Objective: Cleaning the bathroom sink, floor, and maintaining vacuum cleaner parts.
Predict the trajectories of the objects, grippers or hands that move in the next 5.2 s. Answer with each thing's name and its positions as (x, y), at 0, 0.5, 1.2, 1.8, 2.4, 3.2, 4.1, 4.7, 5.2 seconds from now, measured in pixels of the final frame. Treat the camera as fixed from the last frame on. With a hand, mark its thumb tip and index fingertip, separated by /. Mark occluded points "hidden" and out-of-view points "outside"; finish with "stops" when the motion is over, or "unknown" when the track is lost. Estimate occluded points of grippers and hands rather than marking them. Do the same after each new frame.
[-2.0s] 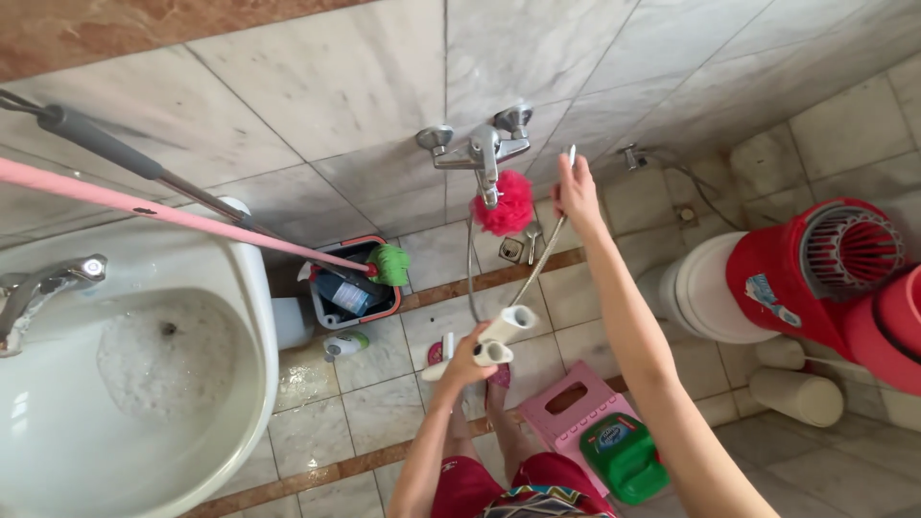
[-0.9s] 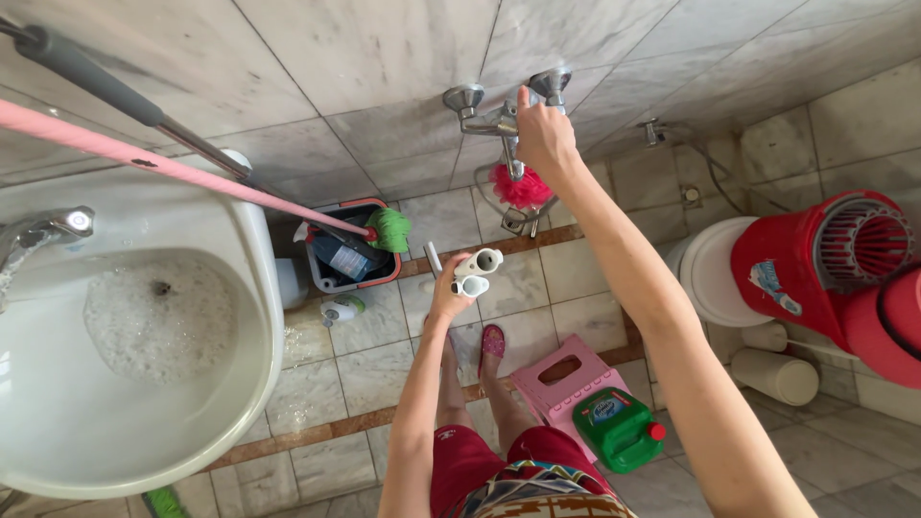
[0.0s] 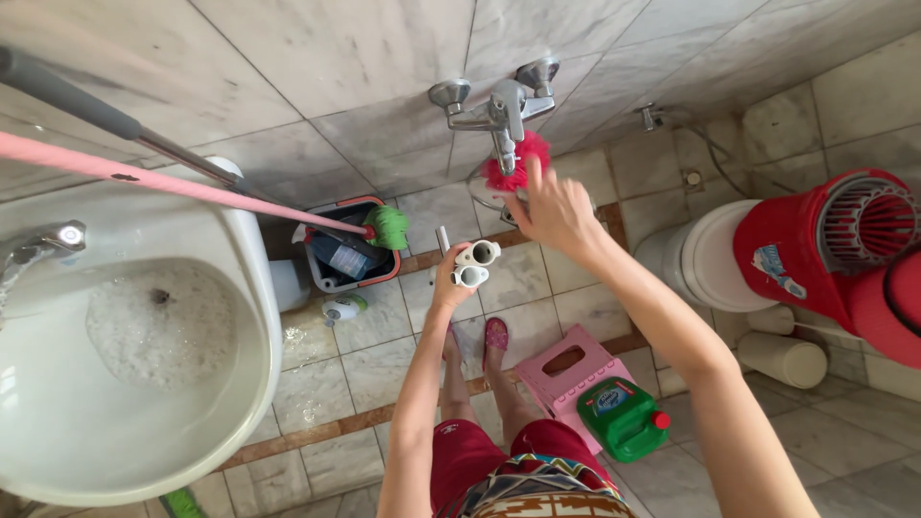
long white vacuum attachment: (481, 255) (512, 237) (526, 241) (535, 229) (530, 235) (520, 244) (528, 239) (506, 214) (477, 214)
short white vacuum attachment: (471, 276) (500, 258) (515, 262) (523, 251) (525, 259) (516, 265) (513, 260) (491, 237) (465, 242)
metal shower hose: (481, 201) (552, 194) (559, 199) (567, 198) (567, 199) hidden (552, 254) hidden hidden
left hand: (485, 272)/(471, 246) (506, 262)/(502, 234) (520, 264)/(521, 234) (527, 255)/(528, 226) (530, 266)/(528, 231) (533, 261)/(525, 235) (526, 260)/(524, 235) (510, 243)/(507, 218) (490, 236)/(481, 216)
right hand: (509, 198)/(537, 159) (543, 236)/(546, 228) (551, 236)/(558, 232) (566, 231)/(568, 223) (555, 236)/(561, 223) (558, 268)/(557, 236) (534, 273)/(536, 260) (511, 247)/(510, 238) (487, 243)/(485, 240)

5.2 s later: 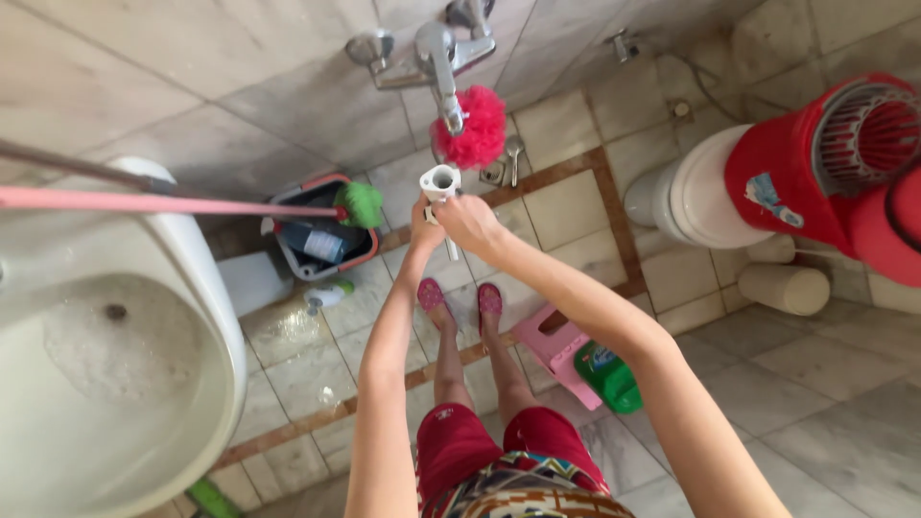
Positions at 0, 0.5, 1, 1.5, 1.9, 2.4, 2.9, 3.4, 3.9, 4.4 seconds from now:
long white vacuum attachment: (440, 183) (442, 203) (460, 219) (457, 210) (454, 206) (461, 192) (371, 163) (368, 163) (373, 162) (386, 167)
short white vacuum attachment: (432, 214) (440, 228) (465, 240) (461, 231) (460, 226) (463, 219) (405, 182) (404, 177) (407, 176) (420, 179)
metal shower hose: hidden (441, 171) (453, 175) (462, 172) (507, 168) (449, 166) (507, 226) (479, 246) (473, 250) (495, 241)
left hand: (458, 205)/(445, 185) (456, 222)/(441, 198) (474, 231)/(464, 207) (476, 227)/(464, 200) (476, 223)/(463, 197) (478, 214)/(463, 189) (425, 175)/(377, 177) (422, 172)/(380, 176) (427, 172)/(379, 174) (439, 175)/(390, 177)
right hand: (451, 215)/(449, 212) (461, 235)/(462, 221) (481, 224)/(480, 212) (475, 206)/(475, 200) (473, 200)/(472, 195) (483, 198)/(487, 175) (530, 264)/(539, 270) (511, 271)/(515, 280) (495, 264)/(501, 274) (489, 263)/(497, 272)

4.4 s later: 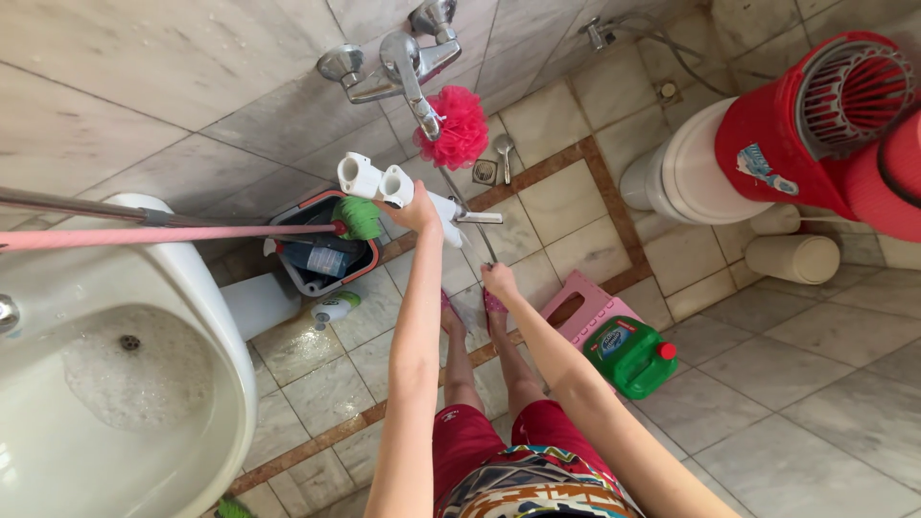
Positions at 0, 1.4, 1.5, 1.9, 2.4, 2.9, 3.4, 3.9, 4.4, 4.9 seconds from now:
long white vacuum attachment: (363, 178) (479, 216) (476, 207) (464, 190) (467, 143) (469, 138) (470, 149) (473, 157) (480, 154) (447, 141)
short white vacuum attachment: (397, 187) (481, 241) (478, 232) (470, 213) (470, 173) (474, 169) (473, 181) (476, 187) (478, 188) (455, 174)
metal shower hose: (485, 242) (495, 167) (487, 166) (494, 160) (504, 153) (508, 146) (514, 162) (512, 165) (505, 152) (483, 171)
left hand: (415, 181)/(368, 188) (480, 239)/(475, 211) (480, 238)/(469, 202) (479, 214)/(468, 182) (474, 183)/(461, 138) (479, 181)/(465, 139) (477, 189)/(464, 148) (481, 194)/(470, 163) (482, 196)/(469, 158) (472, 177)/(455, 153)
right hand: (481, 264)/(490, 272) (502, 215)/(506, 201) (497, 209)/(495, 189) (481, 185)/(485, 174) (482, 127)/(485, 117) (489, 120)/(491, 113) (486, 134)/(488, 126) (485, 140)/(487, 130) (508, 117)/(512, 110) (491, 160)/(497, 153)

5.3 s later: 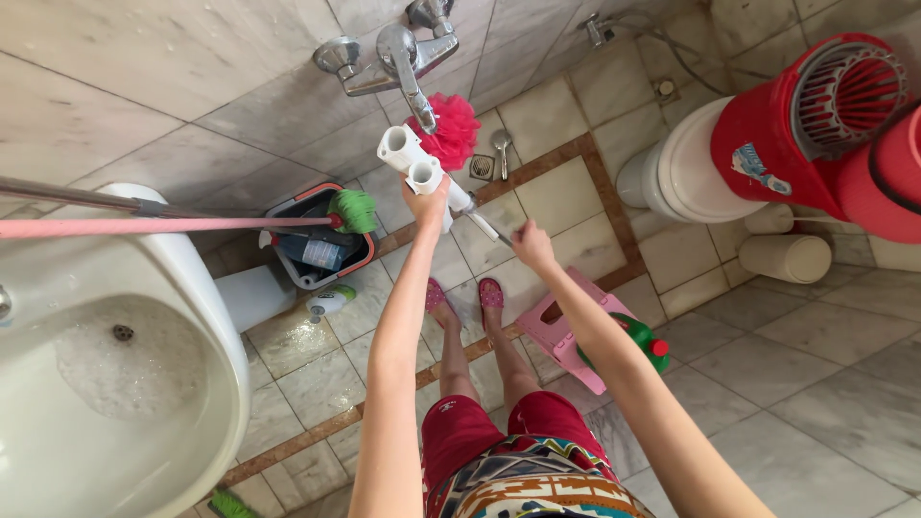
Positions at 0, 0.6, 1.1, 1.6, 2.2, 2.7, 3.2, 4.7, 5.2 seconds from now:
long white vacuum attachment: (404, 150) (399, 179) (388, 192) (388, 198) (377, 216) (375, 232) (372, 243) (360, 262) (305, 241)
short white vacuum attachment: (424, 177) (414, 208) (397, 223) (388, 231) (369, 246) (364, 259) (363, 265) (340, 296) (293, 300)
metal shower hose: (499, 237) (473, 242) (408, 100) (502, 166) (399, 38) (359, 27) (392, 75) (351, 83) (351, 83)
left hand: (446, 171)/(419, 157) (430, 204)/(408, 188) (414, 215)/(395, 198) (405, 222)/(388, 205) (387, 240)/(372, 225) (379, 251)/(365, 238) (380, 261)/(369, 247) (353, 282)/(327, 262) (303, 277)/(277, 266)
right hand: (514, 230)/(522, 228) (472, 183)/(491, 186) (410, 69)/(436, 90) (461, 81)/(491, 77) (285, 76)/(242, 48) (249, 130)/(212, 114) (311, 192)/(282, 190) (327, 290)/(296, 278) (278, 270)/(256, 259)

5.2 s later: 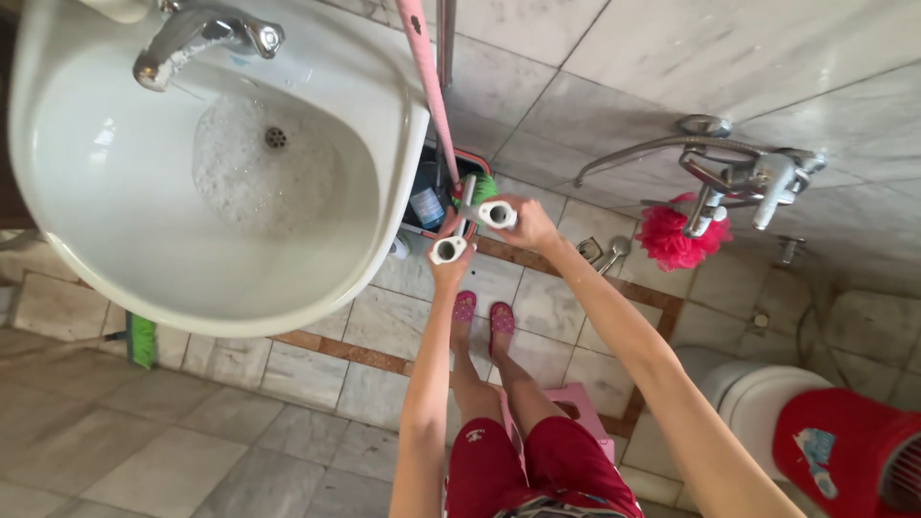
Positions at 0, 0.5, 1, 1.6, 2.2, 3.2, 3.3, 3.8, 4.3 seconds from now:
long white vacuum attachment: (491, 214) (461, 169) (455, 153) (452, 152) (461, 161) stops
short white vacuum attachment: (448, 252) (424, 259) (434, 258) (440, 258) (463, 233) (474, 204) (475, 208) (473, 216) (471, 221)
left hand: (472, 243)/(462, 217) (444, 250)/(438, 240) (453, 250)/(448, 244) (460, 251)/(456, 246) (475, 230)/(461, 222) (445, 251)/(442, 237) (445, 250)/(444, 236) (454, 249)/(453, 237) (477, 255)/(466, 251)
right hand: (488, 232)/(482, 209) (462, 185)/(463, 167) (457, 169)/(467, 151) (454, 177)/(483, 140) (466, 251)/(467, 227) (467, 210)/(478, 208) (469, 213)/(479, 210) (470, 223)/(479, 220) (482, 250)/(495, 237)

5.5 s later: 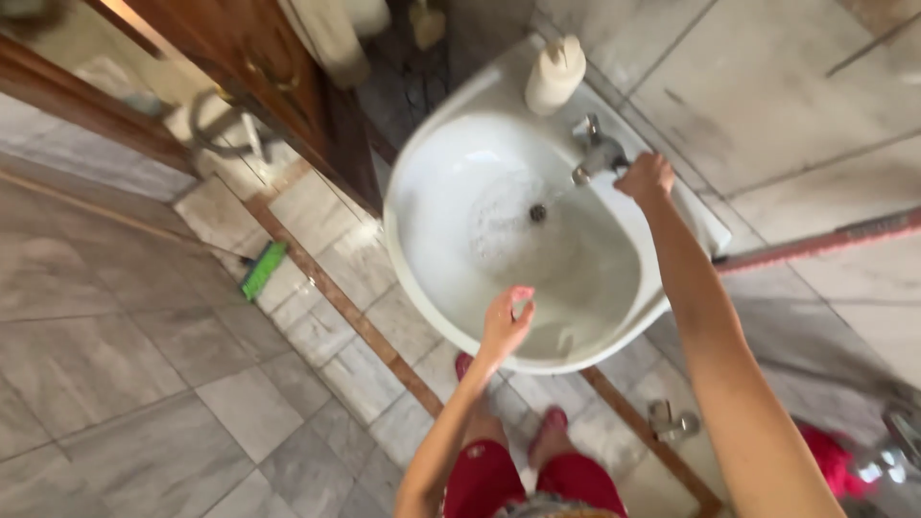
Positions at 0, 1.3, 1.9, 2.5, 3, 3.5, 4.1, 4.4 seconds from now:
white hand towel: hidden outside outside outside outside (287, 211) (168, 274) (203, 333)
left hand: (530, 299)/(529, 287) (550, 296)/(540, 273) (377, 132)/(364, 113) (316, 99)/(318, 82) (64, 8)/outside (237, 228)/(275, 211) (207, 280)/(221, 258) (201, 326)/(211, 303)
right hand: (613, 189)/(638, 171) (596, 255)/(614, 245) (405, 144)/(399, 123) unknown

